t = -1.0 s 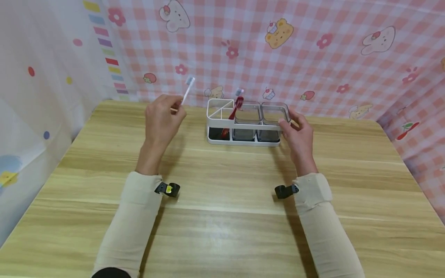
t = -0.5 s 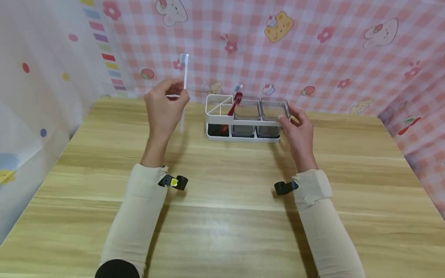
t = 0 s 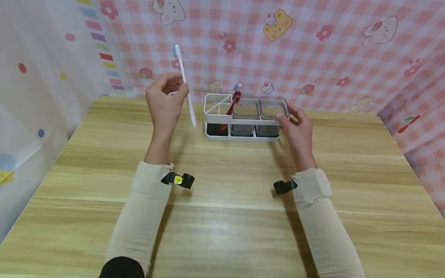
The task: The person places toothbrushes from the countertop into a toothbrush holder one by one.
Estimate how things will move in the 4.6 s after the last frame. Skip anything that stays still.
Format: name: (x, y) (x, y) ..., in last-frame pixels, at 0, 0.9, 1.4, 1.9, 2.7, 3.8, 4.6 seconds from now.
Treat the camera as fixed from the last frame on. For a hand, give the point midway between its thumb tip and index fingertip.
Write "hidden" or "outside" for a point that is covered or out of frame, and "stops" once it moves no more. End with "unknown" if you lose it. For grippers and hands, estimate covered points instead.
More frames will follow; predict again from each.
white toothbrush: (186, 86) (198, 74) (204, 71) (208, 74) (210, 80) (214, 89) (218, 98)
left hand: (185, 82) (196, 70) (201, 68) (206, 71) (208, 76) (212, 85) (217, 95)

